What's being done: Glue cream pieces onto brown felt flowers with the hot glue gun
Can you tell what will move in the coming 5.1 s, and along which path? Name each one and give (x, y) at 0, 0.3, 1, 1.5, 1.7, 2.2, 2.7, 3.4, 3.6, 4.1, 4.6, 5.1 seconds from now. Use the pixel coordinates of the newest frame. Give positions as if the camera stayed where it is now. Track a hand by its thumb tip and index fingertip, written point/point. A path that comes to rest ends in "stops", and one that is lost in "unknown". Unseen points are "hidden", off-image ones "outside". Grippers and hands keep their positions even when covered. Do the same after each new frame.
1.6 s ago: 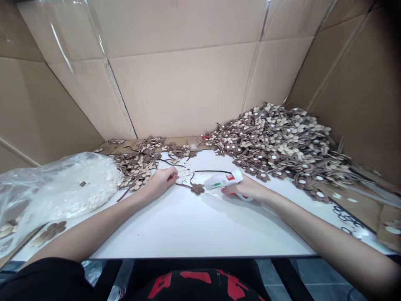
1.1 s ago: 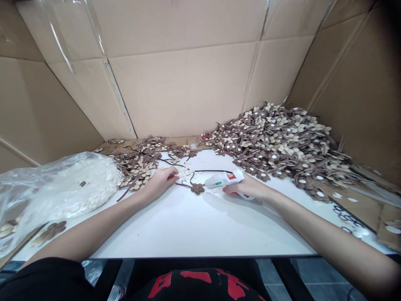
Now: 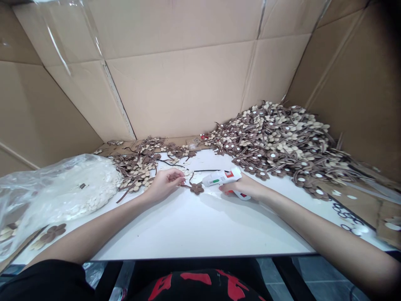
small cream disc: hidden hidden (187, 176) (190, 178) (190, 178) (192, 180) hidden hidden hidden hidden (197, 187) (198, 187)
left hand: (185, 179)/(184, 179) (187, 179)/(187, 181) (188, 178)/(189, 179) (192, 178)/(190, 179) (191, 179)/(191, 182) (192, 182)/(193, 185) (194, 186)/(196, 188) (194, 190)/(199, 190) (194, 191)/(201, 190) (195, 189)/(200, 189) (193, 186)/(195, 187) (191, 187)/(190, 190)

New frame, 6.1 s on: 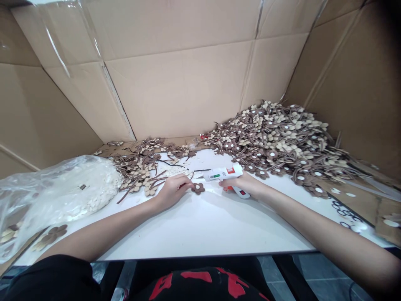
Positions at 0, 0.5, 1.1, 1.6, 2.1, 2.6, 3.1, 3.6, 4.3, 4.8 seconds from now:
left hand: (192, 184)/(193, 188) (192, 186)/(194, 188) (193, 187)/(186, 191) (189, 183)/(191, 185) (199, 189)/(198, 186) (197, 190)/(201, 185) (194, 190)/(198, 184) (190, 191)/(196, 183) (211, 153)/(215, 133) (181, 159)/(184, 153)

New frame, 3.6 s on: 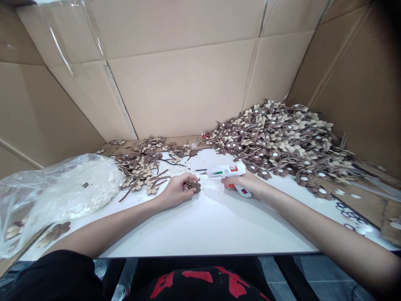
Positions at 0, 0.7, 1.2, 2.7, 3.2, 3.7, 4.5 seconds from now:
brown felt flower with tails: hidden hidden hidden (185, 159) (191, 185) (199, 185) (199, 185)
left hand: (192, 190)/(198, 182) (214, 152)/(218, 132) (183, 158)/(186, 152) (190, 150)/(190, 149) (193, 176)/(192, 170) (185, 173)/(191, 171) (184, 175)/(187, 175)
right hand: (224, 182)/(224, 179) (224, 181)/(223, 178) (223, 182)/(222, 178) (225, 179)/(225, 176) (225, 180)/(225, 177) (225, 183)/(224, 180) (226, 187)/(228, 187)

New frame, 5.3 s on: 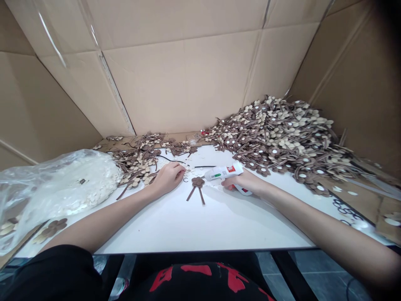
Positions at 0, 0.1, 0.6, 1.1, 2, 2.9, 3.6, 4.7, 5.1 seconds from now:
small cream disc: hidden hidden hidden hidden hidden (187, 170) (184, 172) (192, 175) (194, 177)
left hand: (183, 172)/(186, 172) (183, 172)/(186, 172) (182, 172)/(185, 173) (180, 172)/(184, 171) (181, 171)/(184, 171) (189, 173)/(190, 174) (188, 174)/(191, 174) (193, 175)/(194, 179) (194, 177)/(196, 179)

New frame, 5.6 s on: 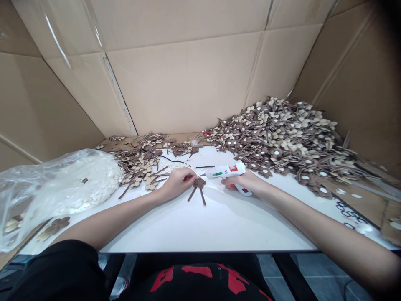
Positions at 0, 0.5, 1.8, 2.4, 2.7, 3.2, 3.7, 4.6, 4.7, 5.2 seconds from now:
left hand: (196, 177)/(197, 180) (197, 179)/(198, 181) (196, 183)/(201, 183) (197, 184)/(202, 182) (196, 182)/(202, 181) (195, 180)/(200, 179) (200, 187)/(201, 180) (201, 191)/(201, 188) (201, 191)/(202, 189) (200, 187)/(202, 185)

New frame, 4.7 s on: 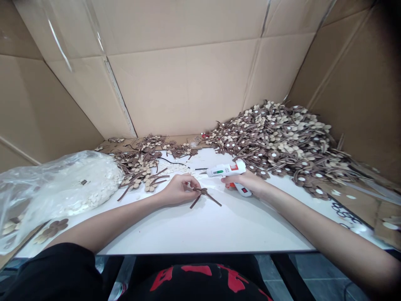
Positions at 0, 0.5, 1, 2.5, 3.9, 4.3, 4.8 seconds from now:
brown felt flower with tails: (202, 191) (202, 186) (201, 187) (196, 184) (197, 190) (198, 188) (199, 186)
left hand: (200, 192)/(201, 191) (199, 189)/(201, 186) (199, 188)/(197, 188) (194, 188)/(196, 185) (193, 190)/(199, 191) (193, 191)/(198, 192) (198, 188)/(201, 188)

